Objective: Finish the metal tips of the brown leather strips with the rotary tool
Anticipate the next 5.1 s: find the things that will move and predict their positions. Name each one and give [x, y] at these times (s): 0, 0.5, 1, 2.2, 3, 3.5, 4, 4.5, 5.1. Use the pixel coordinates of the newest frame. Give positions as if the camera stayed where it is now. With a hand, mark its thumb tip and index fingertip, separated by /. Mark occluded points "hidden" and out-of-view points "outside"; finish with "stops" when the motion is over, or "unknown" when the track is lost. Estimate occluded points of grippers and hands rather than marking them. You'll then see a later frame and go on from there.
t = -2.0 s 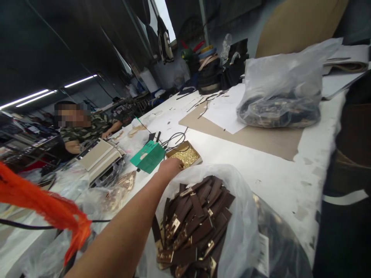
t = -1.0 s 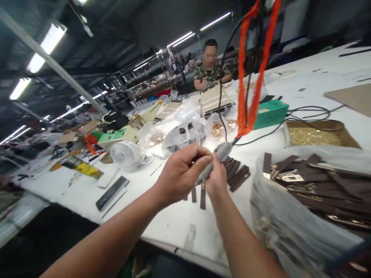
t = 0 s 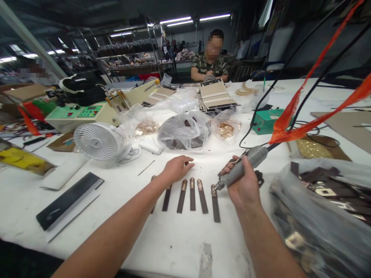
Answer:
gray rotary tool: [245, 166] [238, 163] [210, 140] [197, 144] [187, 152] [188, 152] [180, 156] [175, 156] [172, 157]
brown leather strip with gold tip: [152, 181] [152, 181] [148, 192] [147, 197] [151, 198] [160, 197] [160, 198] stops
brown leather strip with gold tip: [153, 208] [153, 208] [153, 208] [153, 208] [153, 208] [166, 198] [167, 199] stops
left hand: [192, 164]/[193, 161] [153, 173]/[156, 171] [152, 189]/[157, 177] [150, 196]/[158, 181] [150, 193]/[156, 184] [160, 194]/[166, 187] [166, 193]/[168, 186] [166, 190]/[168, 190] [167, 191]/[168, 192]
right hand: [244, 156]/[235, 158] [224, 154]/[229, 158] [194, 134]/[205, 139] [182, 140]/[192, 145] [172, 149]/[181, 153] [173, 149]/[182, 154] [164, 154]/[173, 159] [159, 154]/[169, 159] [157, 156]/[166, 162]

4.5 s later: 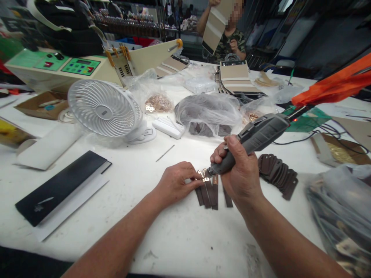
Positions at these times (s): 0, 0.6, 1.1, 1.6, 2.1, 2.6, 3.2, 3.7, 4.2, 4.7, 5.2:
gray rotary tool: [252, 141] [252, 142] [239, 146] [227, 146] [218, 146] [217, 146] [211, 144] [221, 143] [285, 134] [268, 136] [272, 135]
left hand: [204, 182]/[203, 181] [205, 182]/[202, 182] [201, 189]/[198, 174] [198, 186]/[199, 175] [199, 185]/[198, 177] [198, 184]/[199, 176] [198, 182]/[197, 175] [199, 183]/[200, 175] [204, 184]/[203, 167] [205, 189]/[207, 171] [207, 183]/[205, 169]
right hand: [231, 136]/[226, 145] [228, 139]/[224, 148] [213, 145]/[215, 152] [202, 147]/[205, 152] [192, 151]/[195, 154] [189, 154]/[194, 159] [187, 156]/[195, 165] [200, 149]/[200, 151] [265, 126]/[261, 138] [251, 130]/[249, 138] [251, 129]/[243, 141]

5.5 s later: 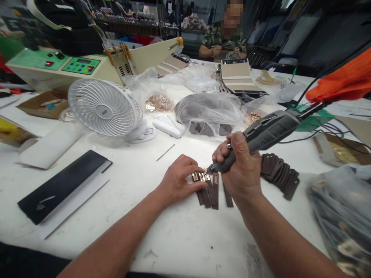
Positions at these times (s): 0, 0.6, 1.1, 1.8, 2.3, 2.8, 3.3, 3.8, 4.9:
gray rotary tool: [258, 139] [253, 140] [249, 141] [249, 143] [245, 147] [240, 148] [240, 148] [236, 148] [261, 144]
left hand: [208, 184]/[205, 173] [206, 179]/[202, 178] [204, 179]/[200, 180] [205, 180]/[201, 178] [208, 191]/[206, 176] [208, 192]/[205, 174] [208, 191]/[205, 176] [208, 191]/[204, 179] [207, 189]/[207, 176]
right hand: [236, 132]/[228, 146] [231, 133]/[225, 148] [227, 136]/[220, 149] [225, 138]/[220, 149] [220, 146]/[220, 151] [216, 148]/[216, 153] [215, 148]/[216, 155] [208, 151]/[210, 157] [236, 143]/[228, 149]

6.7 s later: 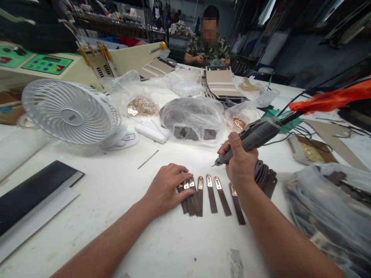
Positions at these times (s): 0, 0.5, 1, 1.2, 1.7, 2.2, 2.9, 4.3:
gray rotary tool: [249, 139] [230, 147] [226, 147] [227, 147] [223, 146] [224, 147] [228, 148] [223, 153]
left hand: [193, 190]/[193, 178] [191, 186]/[192, 178] [189, 183]/[188, 182] [189, 183]/[186, 182] [186, 181]/[182, 181] [186, 184]/[183, 178] [187, 183]/[184, 184] [194, 193]/[195, 181]
right hand: [231, 133]/[230, 145] [206, 143]/[203, 153] [201, 144]/[201, 154] [201, 145]/[202, 156] [198, 143]/[198, 152] [202, 140]/[199, 154] [208, 140]/[205, 153] [201, 153]/[201, 159]

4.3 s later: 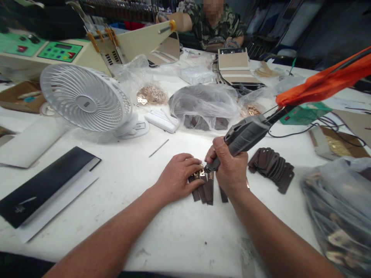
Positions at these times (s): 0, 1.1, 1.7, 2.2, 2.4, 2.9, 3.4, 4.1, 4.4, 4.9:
gray rotary tool: [239, 141] [229, 141] [217, 141] [224, 138] [236, 139] [224, 136] [235, 135] [234, 135] [235, 136] [326, 146]
left hand: [205, 181]/[205, 170] [204, 181]/[204, 174] [204, 182]/[203, 174] [204, 181]/[205, 172] [205, 183]/[205, 167] [201, 184]/[201, 162] [199, 178]/[197, 166] [200, 174]/[195, 174] [200, 175]/[196, 171] [200, 175]/[200, 167]
right hand: [215, 140]/[213, 148] [200, 148]/[204, 155] [194, 152]/[203, 161] [199, 149]/[203, 155] [209, 146]/[209, 150] [199, 138]/[202, 146] [208, 134]/[208, 146] [206, 136]/[207, 147] [208, 134]/[210, 146] [291, 139]/[275, 151]

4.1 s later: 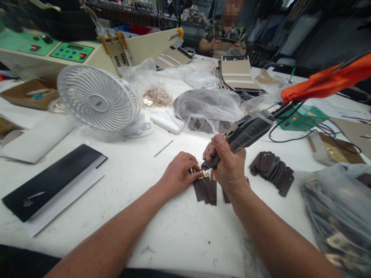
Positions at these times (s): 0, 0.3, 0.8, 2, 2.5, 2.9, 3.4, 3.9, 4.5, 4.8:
gray rotary tool: [241, 137] [242, 137] [326, 149] [296, 149] [294, 150] [288, 153] [297, 155] [294, 151] [290, 149] [290, 148]
brown leather strip with gold tip: [209, 187] [209, 187] [208, 183] [210, 194] stops
left hand: [204, 174]/[200, 174] [205, 176]/[201, 171] [205, 175]/[204, 167] [237, 178]/[238, 174] [236, 178]/[236, 175] [236, 176]/[234, 173] [236, 178]/[236, 175] [236, 179]/[235, 176] [236, 179]/[235, 176] [238, 182]/[237, 177]
right hand: [215, 136]/[214, 148] [217, 135]/[216, 147] [295, 142]/[278, 153] [270, 145]/[262, 154] [263, 148]/[256, 157] [252, 156]/[250, 156] [259, 154]/[256, 161] [263, 151]/[260, 158] [260, 149]/[257, 157] [264, 147]/[260, 154]

